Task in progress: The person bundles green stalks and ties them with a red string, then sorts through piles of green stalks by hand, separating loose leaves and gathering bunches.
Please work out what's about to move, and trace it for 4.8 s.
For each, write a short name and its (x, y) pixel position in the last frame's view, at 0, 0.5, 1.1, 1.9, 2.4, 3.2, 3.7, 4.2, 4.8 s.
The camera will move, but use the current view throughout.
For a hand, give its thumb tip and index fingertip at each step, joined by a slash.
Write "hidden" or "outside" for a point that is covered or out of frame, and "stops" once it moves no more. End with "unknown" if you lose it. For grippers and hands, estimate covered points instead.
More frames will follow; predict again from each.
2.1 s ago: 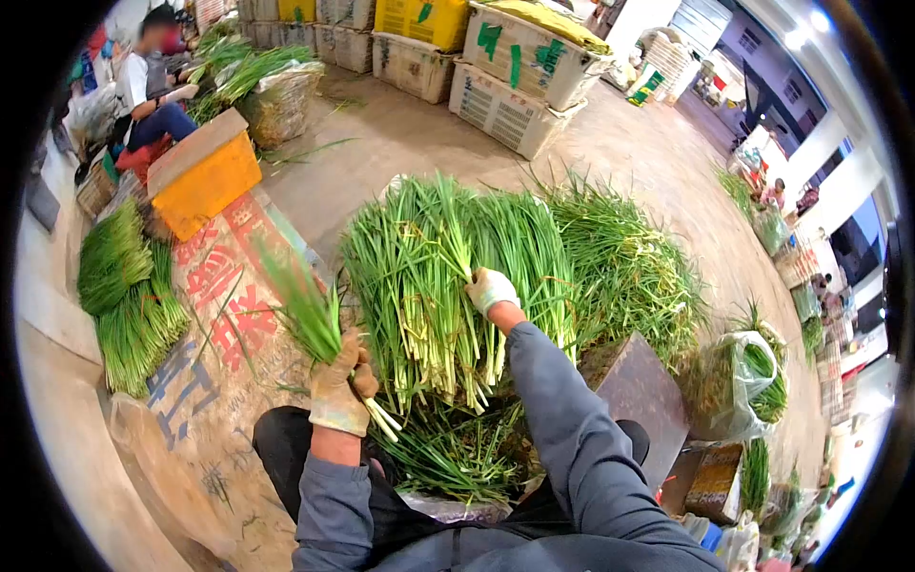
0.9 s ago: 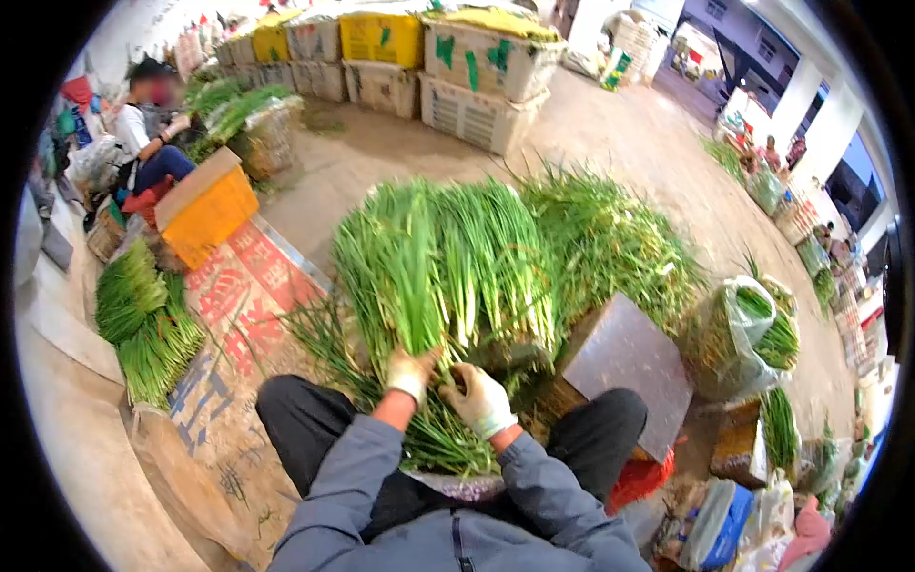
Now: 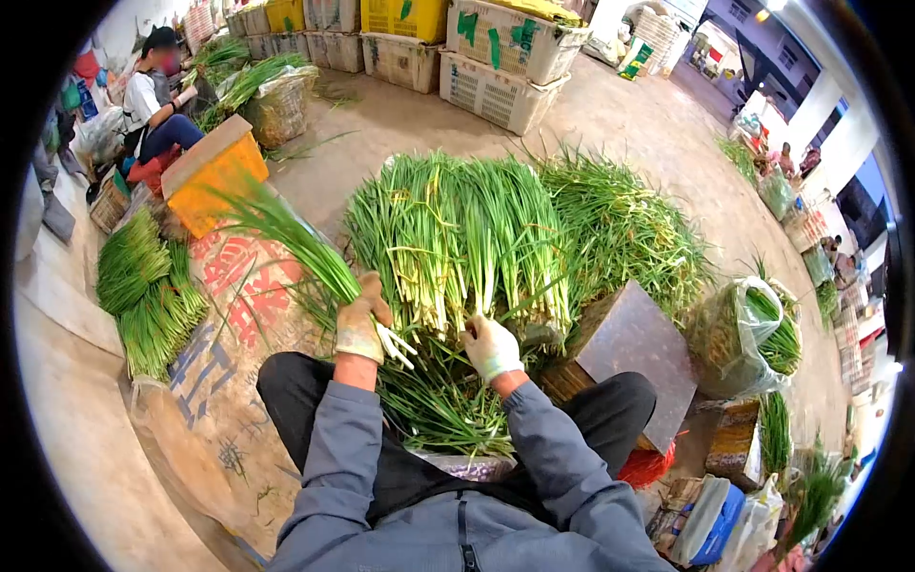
large bunch of green stalks: (317, 262) (321, 265) (344, 247) (372, 261) (429, 274) (448, 281) (448, 287) (460, 257) (450, 289)
left hand: (375, 282)/(374, 274) (367, 282)/(368, 281) (402, 287)/(399, 283) (414, 304)/(420, 293) (462, 316)/(455, 314) (469, 336)/(464, 330) (469, 348)/(461, 331) (474, 325)/(458, 316) (472, 331)/(465, 326)
right hand: (461, 335)/(471, 326) (444, 381)/(444, 378) (458, 297)/(460, 305) (479, 303)/(496, 298) (483, 337)/(488, 342) (488, 332)/(483, 333) (498, 332)/(494, 327) (492, 340)/(491, 336) (471, 357)/(484, 347)

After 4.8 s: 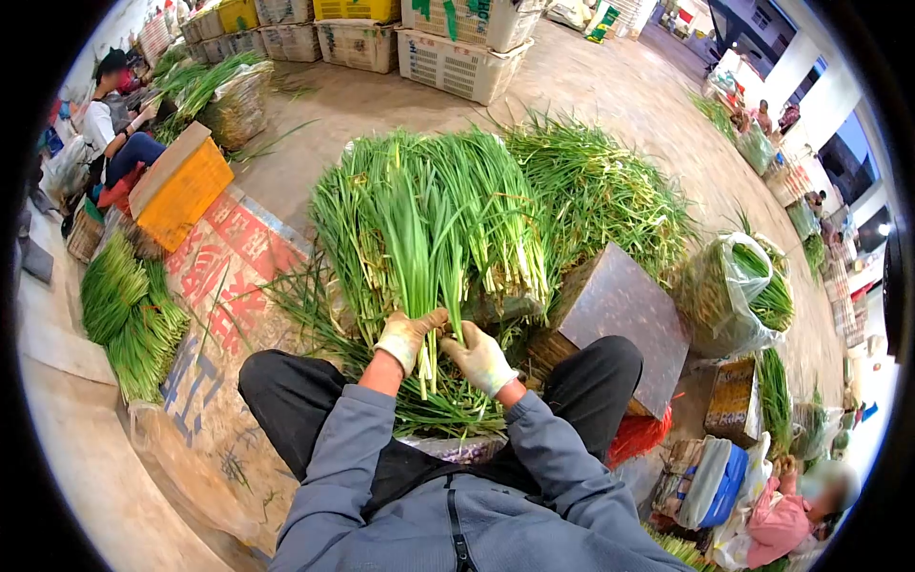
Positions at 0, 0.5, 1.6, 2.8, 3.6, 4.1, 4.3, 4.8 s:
large bunch of green stalks: (415, 272) (410, 271) (382, 271) (408, 271) (386, 265) (352, 258) stops
left hand: (442, 314)/(435, 308) (433, 311)/(431, 304) (392, 296)/(410, 284) (432, 316)/(425, 304) (401, 318)/(409, 300) (380, 298)/(383, 292) (384, 294)/(386, 297) (385, 296)/(365, 285)
right hand: (443, 341)/(457, 329) (463, 332)/(455, 337) (456, 355)/(460, 358) (444, 350)/(439, 362) (424, 362)/(422, 356) (425, 307)/(444, 293) (437, 294)/(436, 300) (433, 336)/(446, 333)

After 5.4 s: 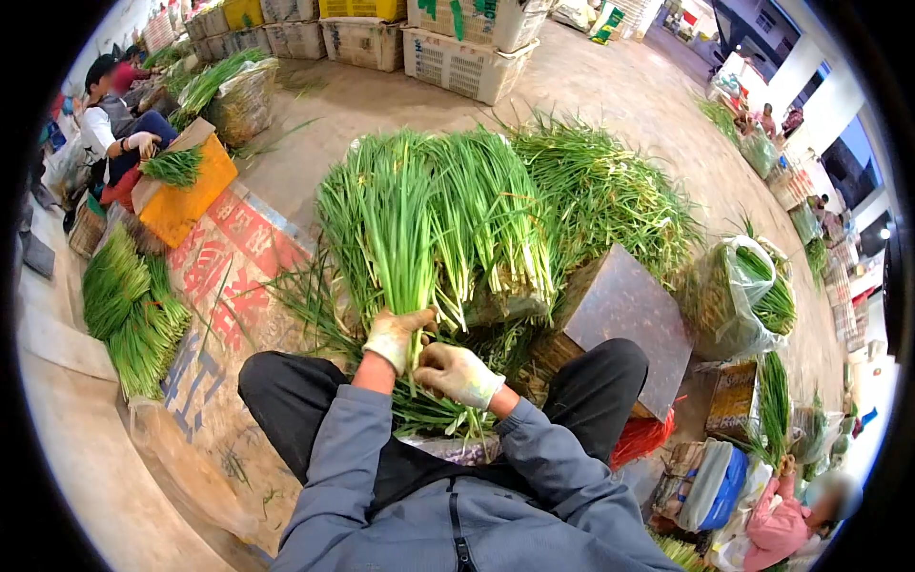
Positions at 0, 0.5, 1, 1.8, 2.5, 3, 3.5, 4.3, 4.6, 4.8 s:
large bunch of green stalks: (402, 265) (366, 273) (397, 273) (318, 274) (357, 265) (361, 262) (356, 264) (389, 268) (365, 261) (373, 259)
left hand: (432, 313)/(427, 309) (398, 307)/(402, 302) (428, 326)/(421, 315) (337, 287)/(350, 279) (384, 292)/(390, 286) (390, 293)/(395, 291) (388, 289)/(394, 287) (417, 320)/(417, 315) (406, 314)/(404, 304) (412, 310)/(414, 309)
right hand: (419, 369)/(422, 369) (447, 333)/(444, 340) (451, 333)/(447, 336) (427, 417)/(426, 411) (460, 317)/(455, 325) (444, 319)/(455, 318) (482, 450)/(482, 445) (459, 329)/(466, 327) (451, 315)/(460, 317) (476, 348)/(485, 345)

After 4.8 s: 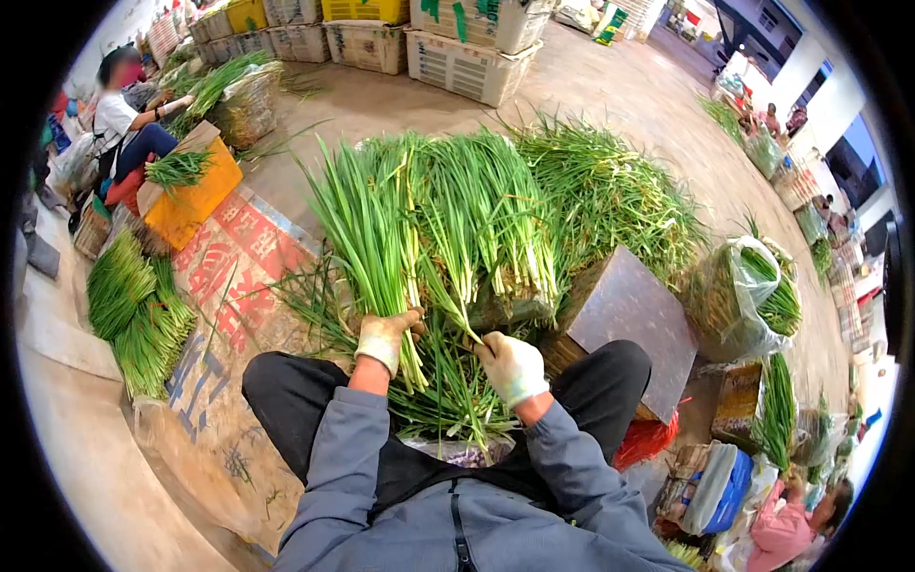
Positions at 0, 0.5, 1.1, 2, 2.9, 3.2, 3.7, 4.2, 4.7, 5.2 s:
large bunch of green stalks: (376, 260) (397, 271) (383, 262) (403, 302) (412, 305) (430, 305) (350, 315) (601, 303) (741, 310) (664, 337)
single green stalk: (449, 306) (452, 353) (659, 264) hidden hidden hidden hidden hidden hidden hidden
left hand: (415, 311)/(416, 310) (422, 322)/(410, 317) (440, 317)/(436, 300) (433, 371)/(434, 349) (438, 397)/(432, 366) (451, 399)/(443, 369) (395, 344)/(392, 334) (536, 377)/(528, 341) (506, 344)/(508, 322) (667, 338)/(648, 329)
right hand: (479, 349)/(488, 347) (489, 404)/(497, 403) (682, 329)/(684, 326) (442, 317)/(444, 300) (509, 294)/(503, 297) (475, 322)/(471, 330) (569, 343)/(562, 341) (539, 343)/(544, 331) (691, 323)/(703, 316) (648, 355)/(651, 358)

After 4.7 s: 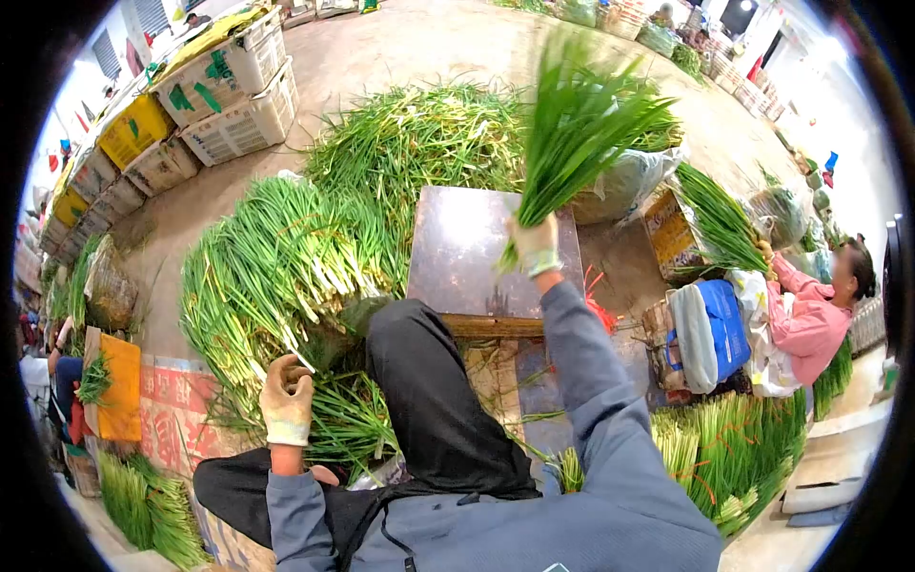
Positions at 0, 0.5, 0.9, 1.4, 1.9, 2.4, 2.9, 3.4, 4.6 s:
large bunch of green stalks: (560, 164) (512, 243) (493, 269) (473, 272) (466, 257) (428, 244) (509, 215) (501, 224) (475, 261)
red string: hidden hidden hidden hidden (601, 339) (543, 271) (577, 260) (558, 274) hidden
left hand: (303, 377)/(294, 358) (475, 257)/(457, 260) (501, 295)/(500, 292) (484, 292)/(482, 290) (482, 280)/(480, 278) (454, 270)/(444, 265) (528, 263)/(509, 250) (341, 335)/(339, 314) (220, 385)/(214, 388)
right hand: (508, 219)/(519, 201) (500, 274)/(511, 273) (525, 345)/(523, 329) (561, 386)/(562, 389) (579, 358)/(569, 364) (507, 274)/(499, 278) (503, 295)/(526, 262) (463, 279)/(480, 246) (244, 379)/(260, 365)

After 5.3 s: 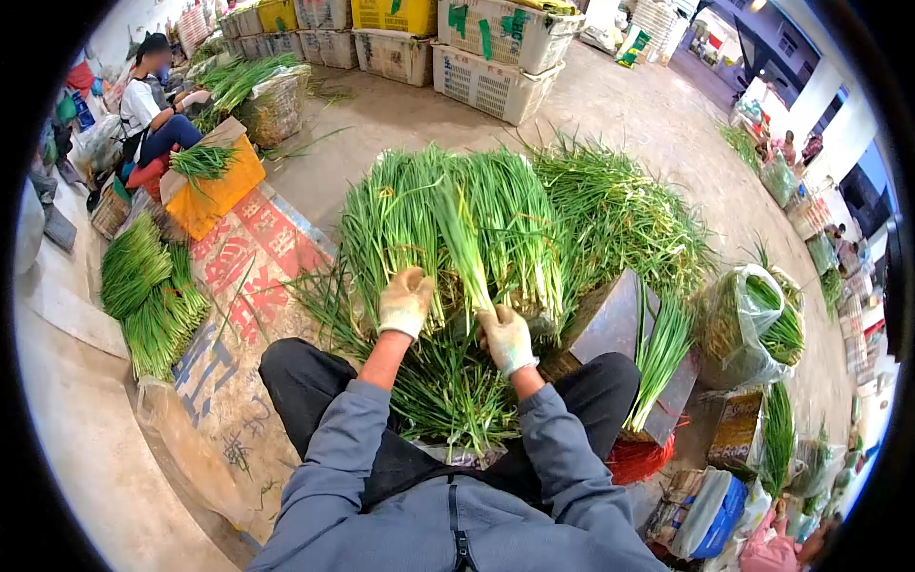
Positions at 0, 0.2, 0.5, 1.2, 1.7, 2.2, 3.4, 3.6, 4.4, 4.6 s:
small bunch of green stalks: (463, 250) (449, 277) (437, 284) (438, 296) (447, 297) (441, 300) (446, 301) (443, 301) stops
left hand: (434, 283)/(415, 271) (448, 287)/(454, 297) (435, 297)/(448, 299) (437, 320)/(433, 320) (445, 319)/(456, 324) (448, 345)/(447, 329) (449, 344)/(454, 342) (448, 337)/(455, 332) (437, 328)/(457, 332) (441, 336)/(453, 330)
right hand: (483, 312)/(484, 318) (450, 346)/(461, 345) (457, 458)/(457, 442) (464, 345)/(463, 342) (454, 359)/(453, 361) (495, 401)/(502, 390) (517, 344)/(516, 341) (528, 373)/(532, 365) (535, 377)/(528, 380) (554, 348)/(552, 348)

